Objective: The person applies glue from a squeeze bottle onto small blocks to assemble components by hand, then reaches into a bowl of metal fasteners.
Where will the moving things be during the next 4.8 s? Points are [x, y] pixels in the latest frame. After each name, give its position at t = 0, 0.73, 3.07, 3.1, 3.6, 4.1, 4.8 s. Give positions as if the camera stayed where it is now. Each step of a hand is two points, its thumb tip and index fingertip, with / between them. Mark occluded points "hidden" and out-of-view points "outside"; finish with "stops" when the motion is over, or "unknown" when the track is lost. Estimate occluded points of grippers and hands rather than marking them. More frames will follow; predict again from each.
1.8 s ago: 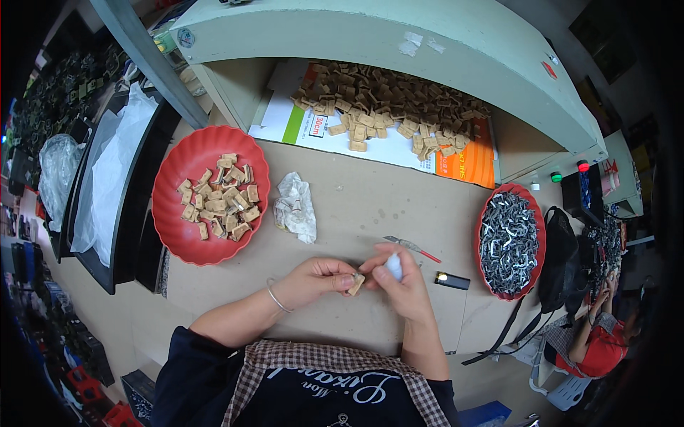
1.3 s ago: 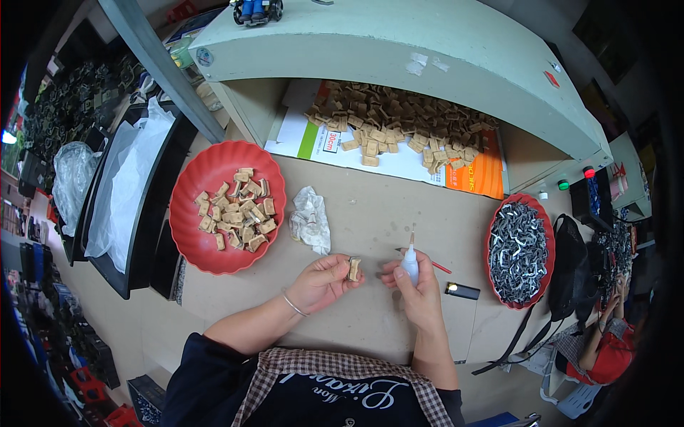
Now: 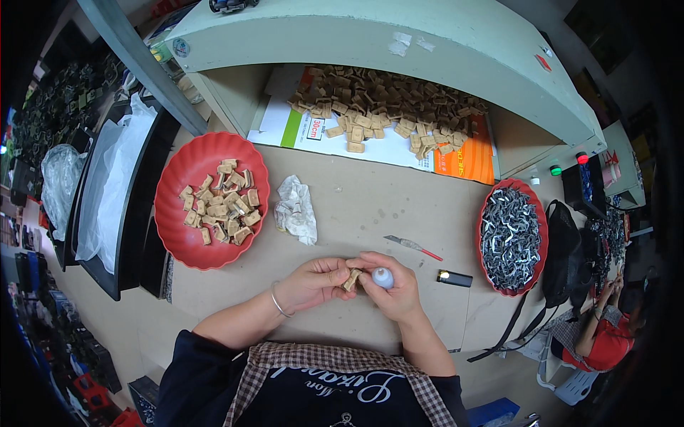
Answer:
small glue squeeze bottle: [383, 278] [404, 250] [373, 280] stops
small tan block: [352, 280] [339, 255] [338, 250] stops
left hand: [342, 269]/[352, 278] [328, 252]/[340, 253] [324, 248]/[334, 250] stops
right hand: [361, 278]/[362, 256] [392, 254]/[401, 235] [360, 284]/[383, 269] [360, 285]/[383, 269] [359, 286]/[381, 272] stops

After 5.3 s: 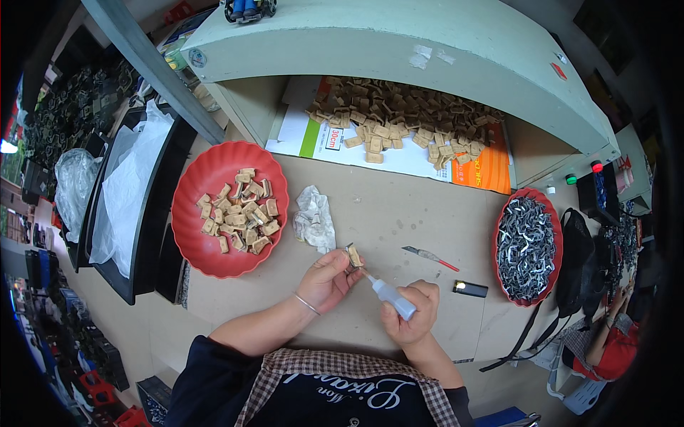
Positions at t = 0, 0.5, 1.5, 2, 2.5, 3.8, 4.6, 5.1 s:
small glue squeeze bottle: [393, 298] [391, 299] [427, 259] [420, 248] [423, 264] [412, 267] [409, 262] [408, 262]
small tan block: [354, 256] [354, 255] [358, 268] [359, 268] [371, 278] [367, 271] [264, 226] hidden
right hand: [380, 300]/[402, 288] [378, 302]/[399, 290] [448, 257]/[437, 252] [433, 254]/[424, 238] [417, 267]/[418, 251] [394, 269]/[398, 261] [389, 267]/[393, 259] [389, 267]/[392, 259]

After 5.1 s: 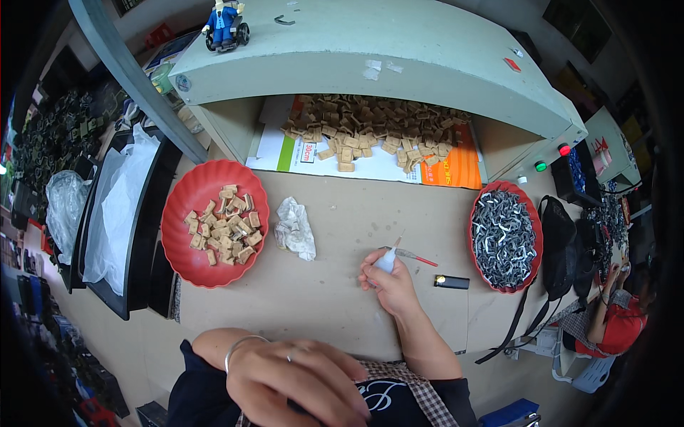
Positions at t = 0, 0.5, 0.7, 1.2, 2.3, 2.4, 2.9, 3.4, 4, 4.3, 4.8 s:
small glue squeeze bottle: [386, 262] [385, 262] [381, 263] [404, 258] [384, 271] [385, 272] [415, 274] [489, 241] [498, 247] [513, 260] [399, 274]
small tan block: hidden hidden hidden hidden [356, 265] [357, 264] [338, 265] [342, 268] [343, 270] [341, 269] [348, 269]
curved metal fastener: hidden hidden hidden hidden hidden hidden hidden hidden hidden [494, 250] [368, 261]
left hand: outside/[336, 420] outside outside [395, 173]/[405, 161] [345, 271]/[350, 254] [346, 271]/[351, 256] [332, 264]/[336, 255] [337, 268]/[342, 257] [341, 272]/[345, 259] stops
right hand: [368, 267]/[370, 261] [367, 269]/[369, 262] [365, 269]/[367, 262] [385, 260]/[389, 253] [363, 271]/[364, 261] [363, 271]/[363, 262] [396, 269]/[400, 261] [488, 245]/[494, 237] [493, 251]/[497, 244] [497, 254]/[500, 249] [379, 269]/[382, 259]

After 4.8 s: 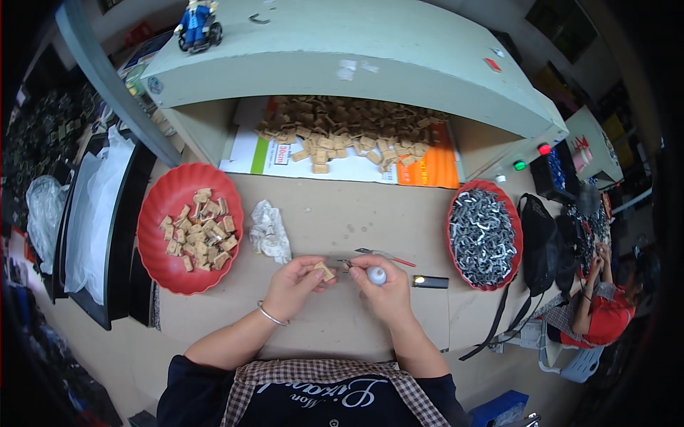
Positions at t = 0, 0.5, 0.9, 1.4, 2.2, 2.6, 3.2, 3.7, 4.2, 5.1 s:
small glue squeeze bottle: [376, 275] [331, 307] [334, 304] [340, 305] [347, 293] [347, 289] [351, 290] [352, 290] [352, 284] [369, 274]
small tan block: [324, 271] [321, 265] [326, 268] [328, 271] [326, 278] [328, 274] [333, 276] [328, 275] [325, 272] [337, 280]
curved metal fastener: [344, 263] [325, 269] hidden hidden [324, 270] [325, 272] hidden hidden [329, 277] [333, 273]
left hand: [319, 271]/[323, 259] [318, 273]/[321, 259] [323, 278]/[327, 263] [321, 279]/[329, 267] [316, 276]/[323, 256] [316, 273]/[324, 261] [322, 279]/[329, 267] [318, 272]/[328, 258] [315, 272]/[325, 259] [330, 282]/[332, 273]
right hand: [355, 271]/[358, 261] [339, 283]/[334, 271] [337, 281]/[333, 270] [337, 284]/[334, 274] [326, 291]/[335, 281] [328, 287]/[338, 278] [330, 284]/[338, 276] [330, 287]/[336, 279] [330, 284]/[336, 274] [347, 277]/[347, 264]

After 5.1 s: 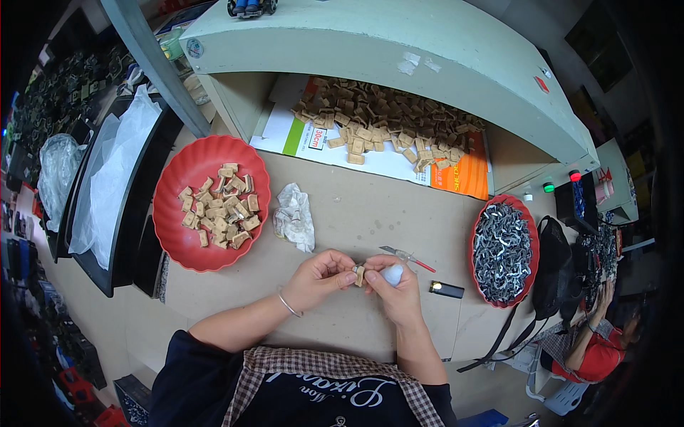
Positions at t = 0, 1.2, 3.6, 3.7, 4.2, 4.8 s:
small glue squeeze bottle: [392, 274] [422, 260] [370, 287] stops
small tan block: [359, 275] [340, 262] hidden [334, 257] stops
curved metal fastener: [356, 268] [338, 251] hidden [329, 249] stops
left hand: [351, 277]/[354, 268] [328, 258]/[340, 259] unknown
right hand: [369, 274]/[371, 261] [410, 266]/[417, 244] [356, 292]/[379, 278] stops

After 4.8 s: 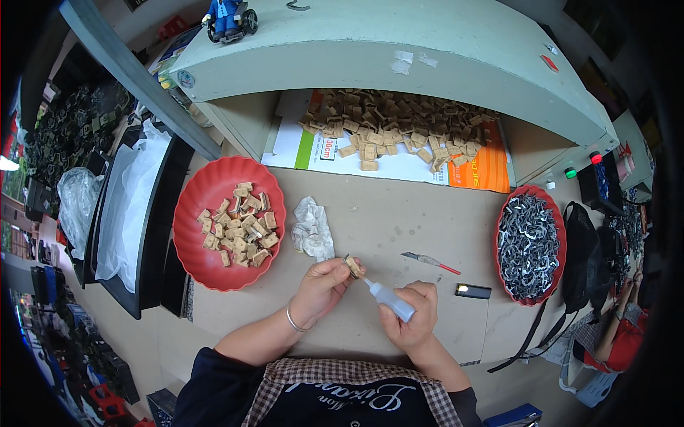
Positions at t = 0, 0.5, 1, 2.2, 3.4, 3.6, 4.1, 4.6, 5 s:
small glue squeeze bottle: [391, 301] [391, 301] [394, 302] [395, 304] [411, 268] [409, 265] [409, 267] [405, 264] [398, 262]
small tan block: [353, 266] [353, 264] hidden [350, 261] [368, 279] [367, 276] [370, 274] [370, 274] [339, 261]
curved metal fastener: [347, 258] [347, 257] hidden [345, 254] [373, 279] [371, 276] [374, 274] hidden hidden
right hand: [377, 305]/[397, 291] [378, 305]/[397, 291] [380, 306]/[400, 291] [383, 305]/[402, 293] [409, 272]/[409, 257] [406, 270]/[406, 255] [405, 269]/[405, 251] [398, 267]/[401, 250] [391, 267]/[394, 251]

